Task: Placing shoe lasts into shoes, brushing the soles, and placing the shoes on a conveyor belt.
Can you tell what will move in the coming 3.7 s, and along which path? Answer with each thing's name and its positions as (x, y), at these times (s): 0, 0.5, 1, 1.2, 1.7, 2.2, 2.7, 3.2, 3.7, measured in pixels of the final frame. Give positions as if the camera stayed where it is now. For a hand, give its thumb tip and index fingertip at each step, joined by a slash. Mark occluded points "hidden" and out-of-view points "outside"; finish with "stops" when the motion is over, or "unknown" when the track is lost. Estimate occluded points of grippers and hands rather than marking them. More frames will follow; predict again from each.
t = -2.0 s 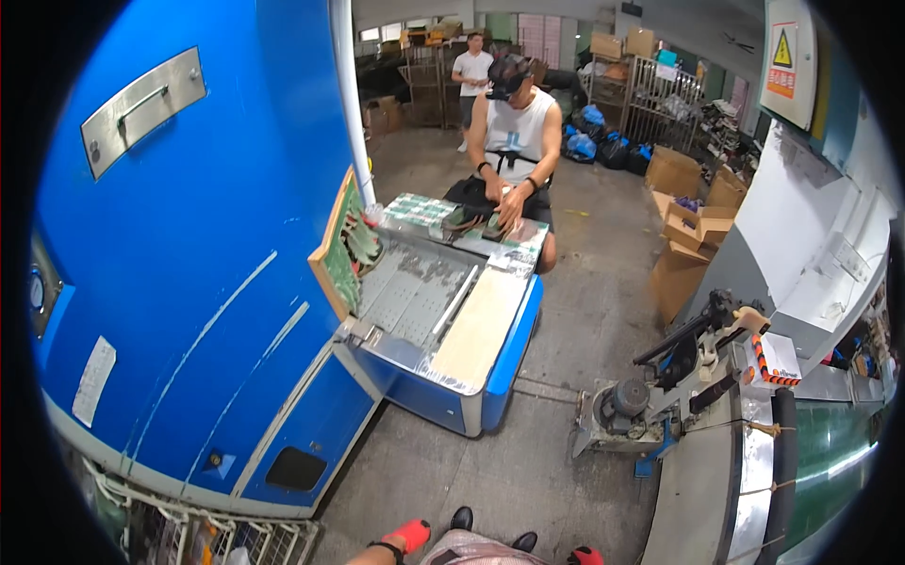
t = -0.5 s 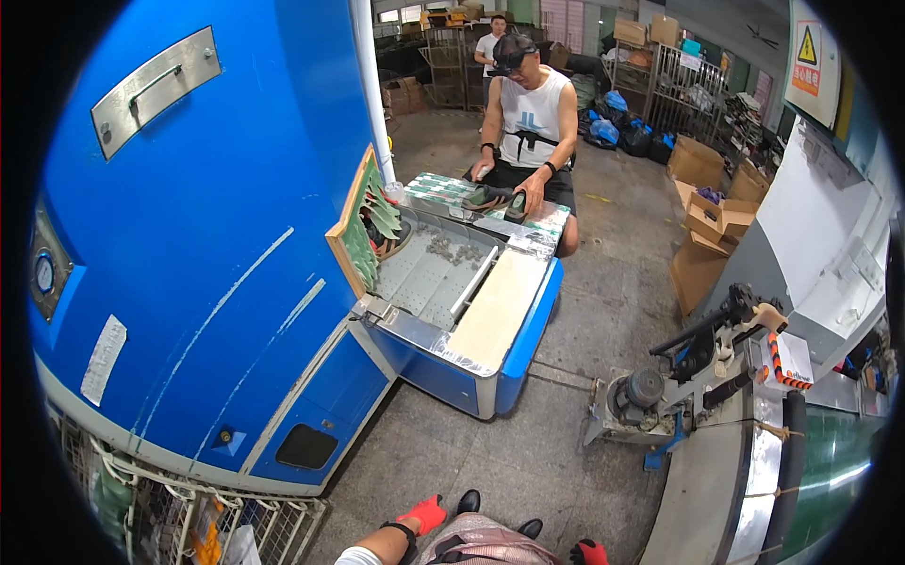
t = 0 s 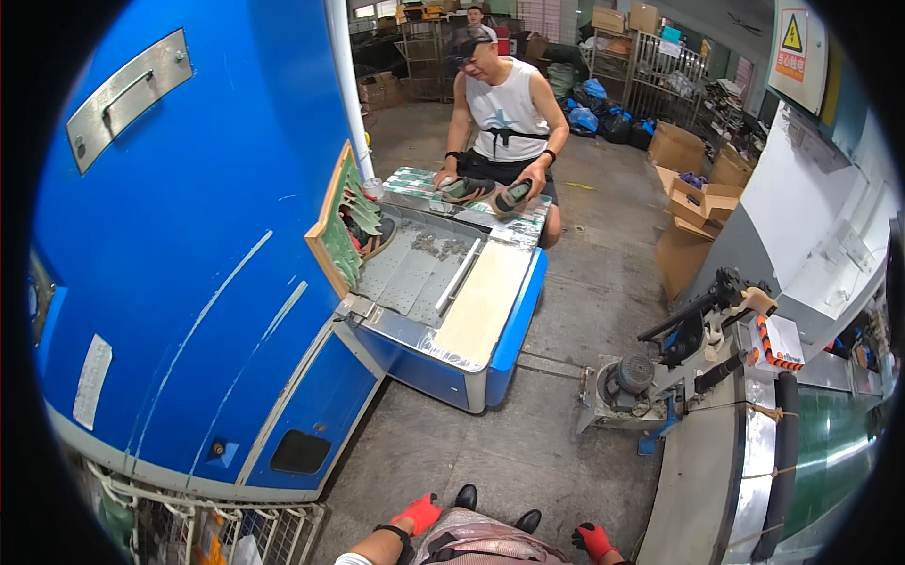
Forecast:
black sneaker with tan stripes: (512, 198) (512, 198) (496, 238) (499, 241) (582, 314) (729, 395) (777, 383) (768, 372) (764, 381)
green shoe last: (509, 196) (509, 196) (471, 236) (475, 241) (578, 296) (716, 361) hidden hidden hidden
left hand: (442, 509)/(432, 497) (405, 502)/(401, 494) (389, 517)/(389, 515) (405, 527)/(404, 521) (458, 422)/(458, 415) (657, 419)/(658, 415) (740, 408)/(739, 410) (744, 390)/(755, 390) (739, 396)/(753, 395)
right hand: (576, 534)/(576, 530) (545, 486)/(547, 482) (510, 296)/(530, 269) (492, 272)/(505, 243) (564, 342)/(578, 333) (697, 416)/(699, 405) (754, 392)/(773, 379) (753, 371)/(770, 346) (756, 386)/(773, 358)

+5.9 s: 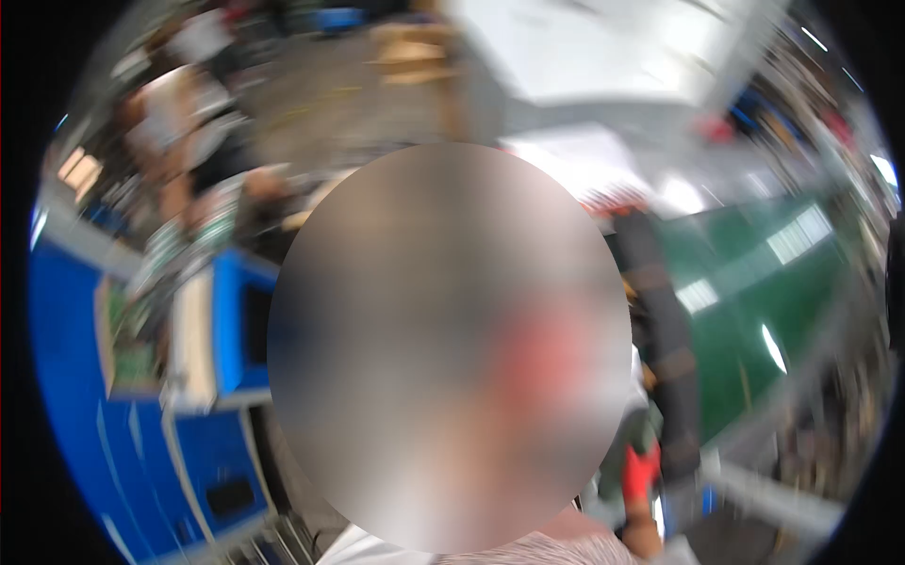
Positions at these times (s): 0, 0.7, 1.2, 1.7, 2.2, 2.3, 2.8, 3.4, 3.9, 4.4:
black sneaker with tan stripes: (161, 260) (161, 260) (161, 260) (161, 260) (161, 260) (169, 304) (148, 313) (387, 400) (425, 341) (458, 336)
green shoe last: hidden hidden hidden (145, 336) (145, 336) (163, 314) (152, 327) (357, 343) hidden hidden
left hand: (562, 361)/(566, 335) (347, 460)/(342, 453) (406, 447)/(392, 436) (379, 454)/(364, 450) (198, 318)/(201, 336) (197, 290)/(205, 318) (186, 319)/(191, 317) (391, 395)/(405, 388) (412, 320)/(447, 310) (456, 352)/(483, 347)
right hand: (624, 448)/(646, 432) (616, 451)/(646, 435) (625, 448)/(645, 430) (648, 402)/(667, 385) (535, 402)/(560, 379) (516, 430)/(544, 410) (477, 450)/(502, 432) (450, 388)/(461, 356) (407, 317)/(446, 252) (415, 334)/(431, 265)

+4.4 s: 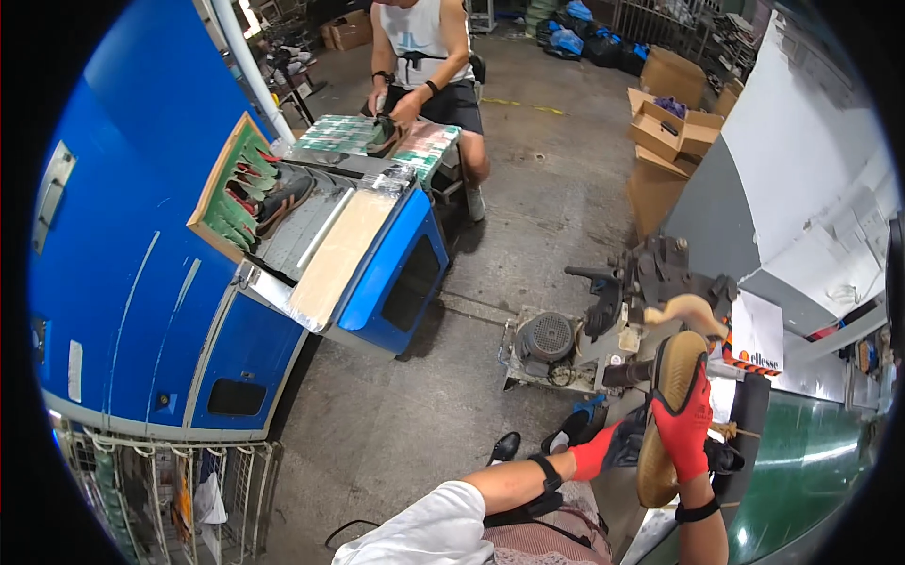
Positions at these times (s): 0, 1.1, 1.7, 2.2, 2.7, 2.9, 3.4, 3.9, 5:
black sneaker with tan stripes: (721, 456) (721, 456) (721, 456) (721, 456) (721, 456) (721, 456) (771, 451) (794, 468) hidden
black sneaker with tan stripes: (672, 417) (665, 453) (584, 469) (611, 467) (716, 478) (707, 456) (756, 425) (774, 455) hidden
green shoe last: hidden hidden (632, 380) (732, 444) (665, 552) (660, 557) (689, 544) (663, 561) (663, 561)
left hand: (631, 422)/(651, 428) (620, 420)/(636, 445) (646, 396)/(645, 412) (543, 424)/(563, 434) (701, 473)/(712, 447) (694, 440)/(705, 431) (788, 397)/(785, 399) (798, 436)/(788, 442) outside
right hand: (655, 402)/(701, 361) (650, 457)/(711, 438) (625, 385)/(610, 366) (695, 473)/(730, 459) (657, 549)/(679, 558) (670, 529)/(690, 538) (690, 518)/(715, 523) (622, 563)/outside unknown

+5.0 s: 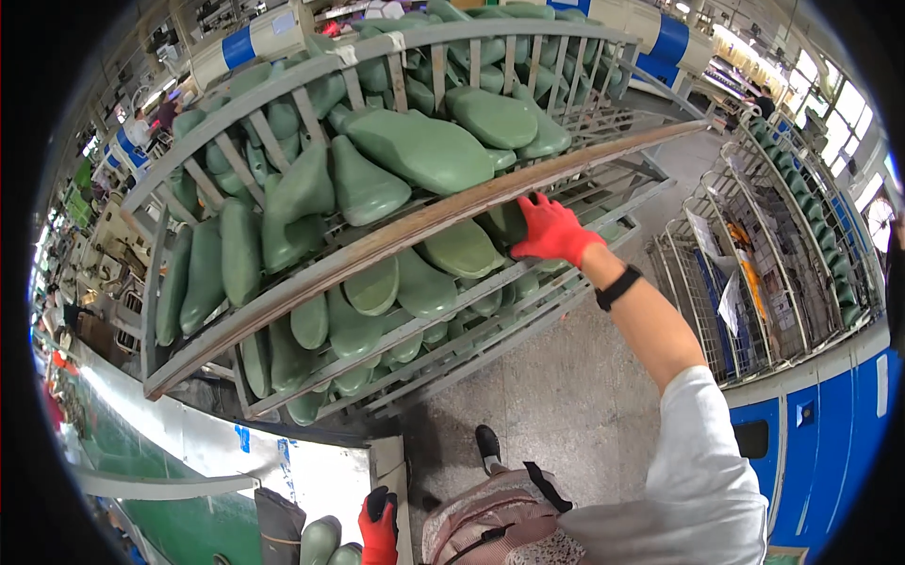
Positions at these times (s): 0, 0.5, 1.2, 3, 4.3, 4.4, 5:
olive green shoe last: (506, 220) (538, 224) (602, 278) (512, 220) stops
left hand: (390, 504)/(385, 492) (406, 477)/(403, 464) (425, 458)/(421, 448) (502, 548)/(496, 546) (531, 527)/(526, 525) (532, 526)/(527, 525) outside
right hand: (515, 253)/(520, 198) (568, 255)/(573, 208) (656, 330)/(604, 307) (517, 272)/(517, 247) (567, 273)/(561, 245) (556, 273)/(554, 242) (488, 394)/(467, 375)

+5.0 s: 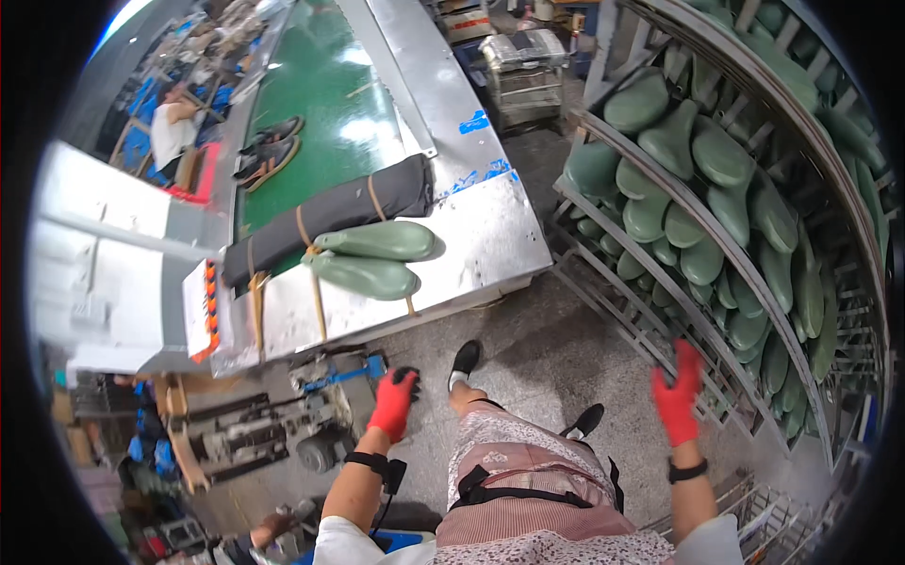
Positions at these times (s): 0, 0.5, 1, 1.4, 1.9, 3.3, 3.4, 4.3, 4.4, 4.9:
green shoe last: (363, 275) (363, 275) (357, 288) (387, 298) (711, 408) hidden hidden hidden hidden hidden
green shoe last: (376, 240) (376, 240) (363, 251) (438, 322) (714, 425) hidden hidden hidden hidden hidden
left hand: (409, 375)/(412, 376) (311, 291)/(321, 293) (348, 298)/(363, 297) (374, 305)/(398, 305) (668, 436)/(687, 408) (569, 443)/(548, 425) (523, 493)/(501, 485) outside outside outside
right hand: (661, 368)/(678, 340) (336, 300)/(342, 264) (366, 272)/(379, 246) (425, 304)/(443, 307) (730, 433)/(725, 416) (663, 393)/(668, 367) (627, 392)/(619, 373) outside outside outside

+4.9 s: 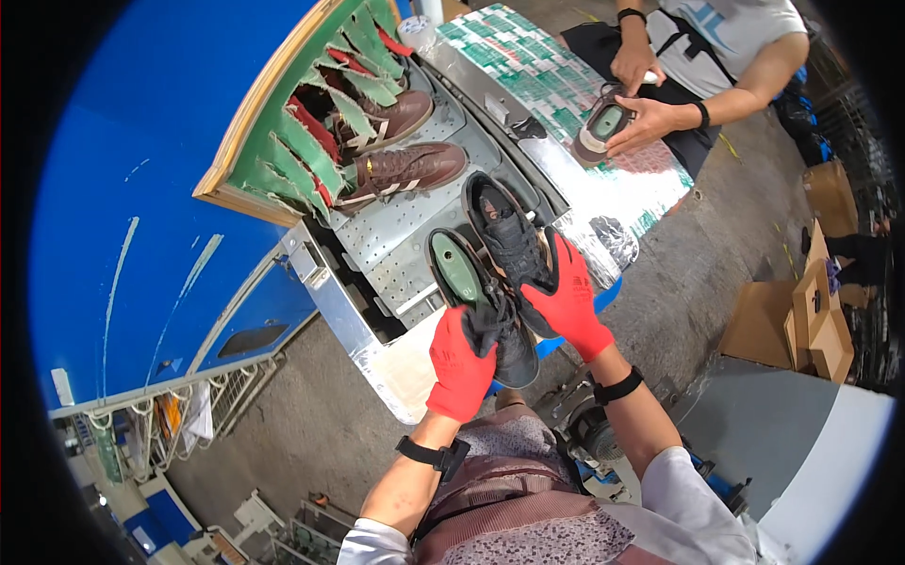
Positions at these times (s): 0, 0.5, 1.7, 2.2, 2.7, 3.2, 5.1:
black sneaker with tan stripes: (512, 247) (504, 245) outside outside outside stops
black sneaker with tan stripes: (482, 307) (473, 304) (569, 554) outside outside outside outside
green shoe last: (457, 270) (447, 265) (611, 541) outside outside hidden outside
left hand: (494, 341)/(465, 307) (509, 324)/(455, 295) (551, 554)/(564, 537) outside outside outside/(649, 564) outside/(541, 564)
right hand: (527, 287)/(557, 235) (500, 286)/(536, 224) outside outside outside outside outside

